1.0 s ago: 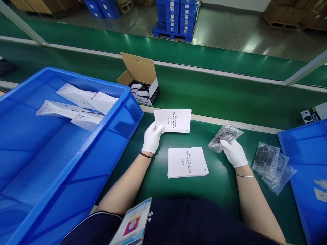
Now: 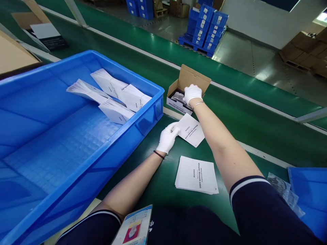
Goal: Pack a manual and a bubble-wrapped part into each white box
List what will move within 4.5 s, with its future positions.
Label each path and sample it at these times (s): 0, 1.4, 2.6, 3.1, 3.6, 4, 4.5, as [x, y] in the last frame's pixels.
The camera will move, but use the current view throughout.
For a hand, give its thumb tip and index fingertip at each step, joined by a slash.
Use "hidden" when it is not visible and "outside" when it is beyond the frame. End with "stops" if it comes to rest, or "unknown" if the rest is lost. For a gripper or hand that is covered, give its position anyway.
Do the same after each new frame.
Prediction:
white printed manual: [191, 130] [284, 144] stops
white printed manual: [197, 175] [189, 172] [198, 146] [196, 141] [194, 137] [192, 133] [192, 128]
bubble-wrapped part: [278, 184] [278, 184] [278, 184] [275, 190] [249, 172] [243, 165] [239, 164]
left hand: [179, 128]/[180, 124] [175, 125]/[177, 120] [194, 147]/[193, 141] unknown
right hand: [185, 99]/[185, 94] [193, 202]/[188, 165] [200, 158]/[196, 145] [270, 186]/[278, 190] [246, 171]/[246, 160] [247, 162]/[241, 156] [238, 162]/[234, 155]

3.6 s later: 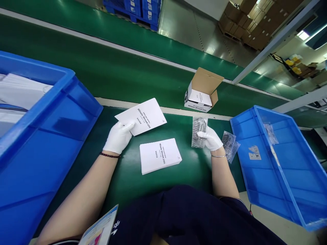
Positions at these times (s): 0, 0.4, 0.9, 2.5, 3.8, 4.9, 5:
white printed manual: [145, 120] [142, 117] [143, 112] [146, 114] [150, 116] [151, 113] [149, 111]
bubble-wrapped part: [199, 132] [196, 129] [194, 130] [194, 130] hidden [113, 79] [113, 77]
right hand: [197, 132]/[197, 124] [198, 125]/[194, 123] [192, 129]/[190, 124] [191, 132]/[191, 121] unknown

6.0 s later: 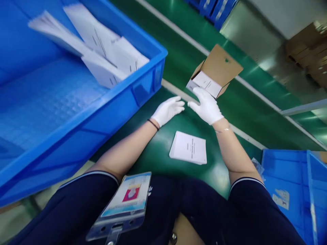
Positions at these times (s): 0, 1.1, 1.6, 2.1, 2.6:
white printed manual: [189, 148] [201, 130] [183, 108] [186, 111] [189, 114]
bubble-wrapped part: hidden [250, 175] [256, 172] [255, 157] [247, 149]
left hand: [177, 101]/[180, 100] [184, 104]/[186, 112] [180, 112]/[182, 108] unknown
right hand: [187, 110]/[189, 95] [204, 138]/[197, 124] [249, 159]/[254, 162] [243, 159]/[247, 161] [234, 144]/[233, 141]

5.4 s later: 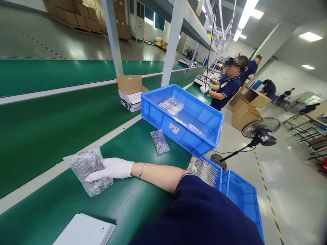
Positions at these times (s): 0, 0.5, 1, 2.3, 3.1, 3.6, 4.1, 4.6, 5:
bubble-wrapped part: [89, 170] [90, 171] [95, 172] [91, 173] outside hidden hidden hidden hidden
right hand: [81, 189]/[87, 177] [81, 189]/[85, 174] [86, 184]/[84, 178] [83, 185]/[88, 175] outside unknown

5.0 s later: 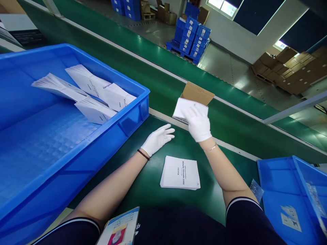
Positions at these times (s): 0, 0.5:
white printed manual: [189, 111] [196, 115]
right hand: [186, 119]/[179, 112] [178, 153]/[178, 132]

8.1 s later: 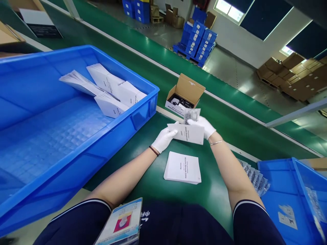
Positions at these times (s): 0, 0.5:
bubble-wrapped part: [192, 116] [184, 104]
right hand: [186, 121]/[184, 116] [186, 105]/[186, 103]

